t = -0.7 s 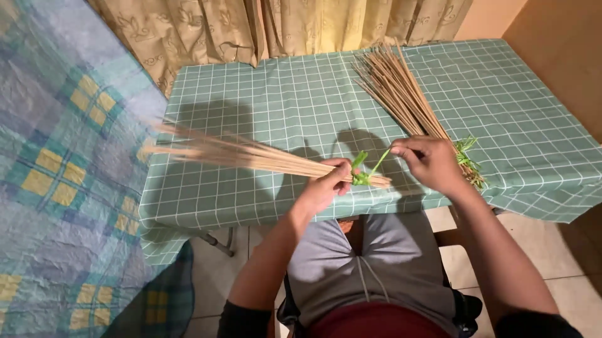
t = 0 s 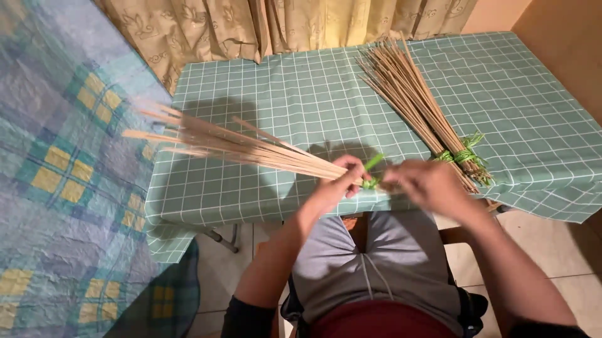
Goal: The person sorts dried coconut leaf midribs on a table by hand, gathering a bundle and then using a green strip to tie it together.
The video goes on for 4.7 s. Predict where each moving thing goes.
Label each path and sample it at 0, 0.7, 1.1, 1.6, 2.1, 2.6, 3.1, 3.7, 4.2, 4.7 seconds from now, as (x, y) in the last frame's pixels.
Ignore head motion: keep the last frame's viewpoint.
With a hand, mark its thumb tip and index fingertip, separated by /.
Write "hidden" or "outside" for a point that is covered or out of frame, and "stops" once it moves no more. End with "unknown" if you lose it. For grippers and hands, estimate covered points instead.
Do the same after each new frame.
bundle of dried coconut midribs: (259, 153) (263, 149) (259, 163) (248, 165) (255, 160) (253, 169) (244, 170) (244, 180) (243, 178) (247, 176)
green tying strip: (371, 180) (363, 173) (351, 160) (352, 163) (361, 157) (354, 155) (350, 159) (351, 164) (348, 164) (349, 169)
left hand: (363, 166)/(362, 167) (353, 160)/(353, 159) (334, 144)/(337, 149) (347, 153)/(347, 153) (349, 156)/(349, 149) (346, 157)/(345, 153) (352, 161)/(354, 158) (351, 161)/(354, 163) (347, 163)/(357, 163) (352, 167)/(357, 168)
right hand: (397, 176)/(383, 179) (379, 156)/(372, 159) (348, 183)/(350, 188) (355, 159)/(357, 160) (358, 158)/(384, 152) (356, 164)/(357, 160) (355, 163)/(353, 164) (356, 167)/(353, 159) (363, 169)/(353, 159) (363, 172)/(353, 164)

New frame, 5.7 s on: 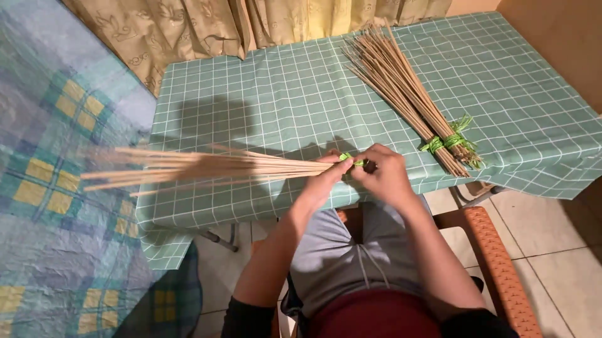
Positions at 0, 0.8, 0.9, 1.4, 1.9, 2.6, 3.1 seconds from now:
bundle of dried coconut midribs: (235, 166) (242, 142) (240, 138) (259, 118) (363, 93) (388, 95) (384, 99)
green tying strip: (350, 161) (342, 164) (340, 166) (345, 179) (412, 152) (432, 141) (429, 136)
left hand: (356, 159)/(350, 167) (339, 148)/(329, 152) (341, 149)/(329, 154) (345, 162)/(336, 158) (326, 149)/(325, 136) (317, 146)/(319, 137) (305, 146)/(305, 145)
right hand: (356, 163)/(355, 160) (350, 173)/(358, 181) (351, 175)/(357, 185) (336, 190)/(339, 161) (393, 155)/(403, 140) (420, 148)/(426, 138) (417, 142)/(423, 134)

